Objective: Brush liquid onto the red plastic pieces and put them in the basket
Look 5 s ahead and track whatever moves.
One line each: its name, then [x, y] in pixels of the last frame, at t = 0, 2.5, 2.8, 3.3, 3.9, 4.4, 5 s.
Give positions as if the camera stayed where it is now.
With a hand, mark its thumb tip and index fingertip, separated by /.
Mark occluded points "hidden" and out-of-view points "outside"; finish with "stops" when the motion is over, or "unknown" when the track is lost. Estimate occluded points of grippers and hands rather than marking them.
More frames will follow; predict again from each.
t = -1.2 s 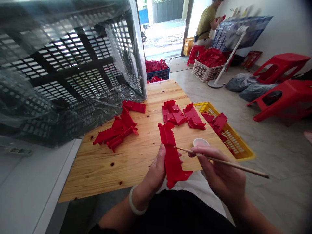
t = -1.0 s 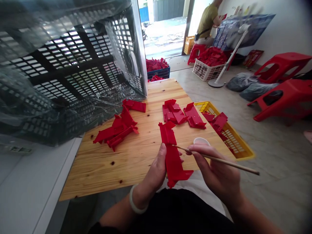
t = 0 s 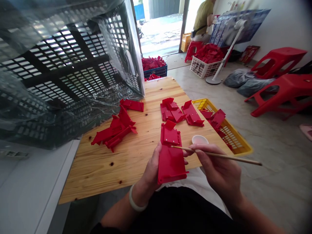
thin wooden brush: [216, 155] [241, 148] [224, 142] [228, 143] [239, 150] [215, 157] [213, 145]
red plastic piece: [171, 153] [182, 115] stops
red plastic piece: [132, 105] [145, 93] [148, 120] [164, 145] [169, 149] stops
left hand: [161, 140]/[182, 150] [143, 97]/[142, 97] [145, 112]/[147, 109] [153, 137]/[170, 138] [160, 139]/[175, 145] [164, 140]/[176, 149] [160, 137]/[175, 143]
right hand: [196, 151]/[192, 145] [224, 144]/[220, 143] [215, 140]/[212, 142] [215, 141]/[214, 141] [218, 147]/[213, 143] [193, 155]/[187, 151] [198, 144]/[193, 143]

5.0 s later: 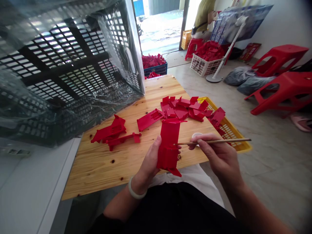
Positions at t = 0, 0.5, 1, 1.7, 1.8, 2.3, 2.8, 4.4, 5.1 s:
thin wooden brush: [213, 142] [211, 142] [212, 142] [244, 144] [249, 145] [217, 140] [221, 139] [217, 142] [216, 147]
red plastic piece: [169, 146] [170, 146] [169, 145] [183, 108] stops
red plastic piece: [150, 120] [150, 120] [150, 120] [150, 120] [150, 120] [158, 118] [163, 130] [161, 137] [167, 151]
left hand: [161, 135]/[175, 140] [158, 133]/[178, 142] [157, 134]/[178, 142] [175, 99]/[174, 101] [169, 103]/[167, 103] [154, 113]/[150, 112] [157, 132]/[161, 122] [163, 136]/[159, 127] [155, 136]/[177, 142]
right hand: [198, 141]/[193, 140] [199, 142]/[193, 141] [200, 141]/[195, 141] [230, 141]/[223, 138] [233, 141]/[226, 138] [210, 138]/[207, 139] [212, 138]/[210, 140] [211, 139]/[210, 140] unknown

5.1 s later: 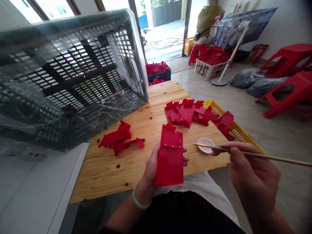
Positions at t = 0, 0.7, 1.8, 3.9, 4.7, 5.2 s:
thin wooden brush: [223, 153] [220, 163] [219, 175] [250, 153] [224, 146] [222, 145]
red plastic piece: [170, 156] [173, 160] [173, 158] [175, 110] stops
red plastic piece: [112, 137] [112, 137] [112, 137] [107, 133] [161, 140] [159, 144]
left hand: [159, 141]/[181, 147] [160, 145]/[184, 149] [162, 142]/[180, 147] [115, 130]/[110, 128] [164, 149]/[161, 135] unknown

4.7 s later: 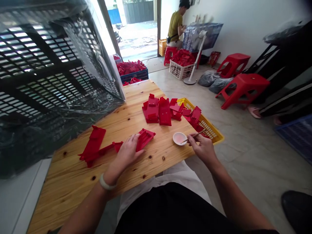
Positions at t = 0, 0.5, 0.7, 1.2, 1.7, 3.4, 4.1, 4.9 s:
thin wooden brush: [193, 136] [191, 137] [195, 136] [190, 142] [176, 144] [200, 144] [205, 137] [199, 137]
red plastic piece: [140, 140] [137, 145] [135, 147] [142, 155] [144, 155] hidden [154, 109] [154, 109]
red plastic piece: [104, 150] [104, 150] [104, 150] [104, 150] [104, 150] [104, 150] [106, 151] [143, 145]
right hand: [186, 135]/[186, 137] [186, 137]/[184, 139] [189, 134]/[187, 136] [179, 141]/[174, 139] [166, 144]/[163, 143] [185, 142]/[180, 138] [195, 138]/[194, 136] [190, 137]/[190, 137]

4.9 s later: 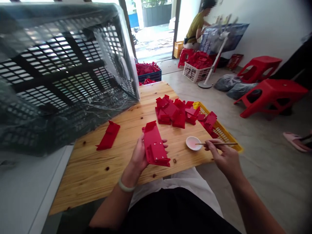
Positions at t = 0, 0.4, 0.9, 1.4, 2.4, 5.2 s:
thin wooden brush: [216, 144] [218, 143] [205, 152] [201, 149] [199, 142] [215, 142]
red plastic piece: [155, 144] [154, 145] [162, 147] [161, 147] [162, 148] [160, 112]
left hand: [144, 134]/[161, 136] [145, 134]/[164, 140] [155, 138]/[170, 144] [154, 137]/[170, 144] [150, 134]/[170, 145] [119, 132]/[118, 129]
right hand: [206, 142]/[205, 143] [207, 142]/[205, 142] [187, 153]/[182, 150] [184, 149]/[180, 146] [188, 143]/[183, 142] [205, 142]/[205, 142]

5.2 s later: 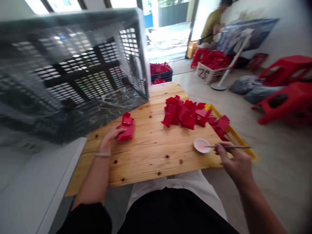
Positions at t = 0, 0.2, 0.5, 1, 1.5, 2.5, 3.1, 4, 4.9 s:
thin wooden brush: [228, 147] [224, 148] [221, 149] [236, 151] [211, 152] [212, 158] [208, 158] [263, 164] [294, 175]
red plastic piece: [126, 127] [139, 130] [152, 135] [167, 144] [172, 151] [173, 150] [172, 151] [158, 118] [197, 100]
pile of red plastic pieces: [187, 113] [187, 113] [187, 113] [187, 113] [187, 113] [187, 113] [187, 113] [187, 113] [221, 111]
left hand: [129, 128]/[129, 125] [137, 132]/[139, 127] [144, 129]/[155, 129] [157, 136]/[176, 141] [160, 141]/[183, 148] [163, 137]/[181, 149] [165, 141]/[178, 143] [155, 110]/[158, 111] [200, 93]/[200, 95]
right hand: [216, 145]/[216, 146] [214, 145]/[213, 147] [213, 147]/[211, 149] [219, 147]/[215, 144] [196, 148]/[195, 143] [193, 154]/[189, 149] [193, 153]/[188, 151] [245, 153]/[241, 146] [277, 164]/[270, 158]

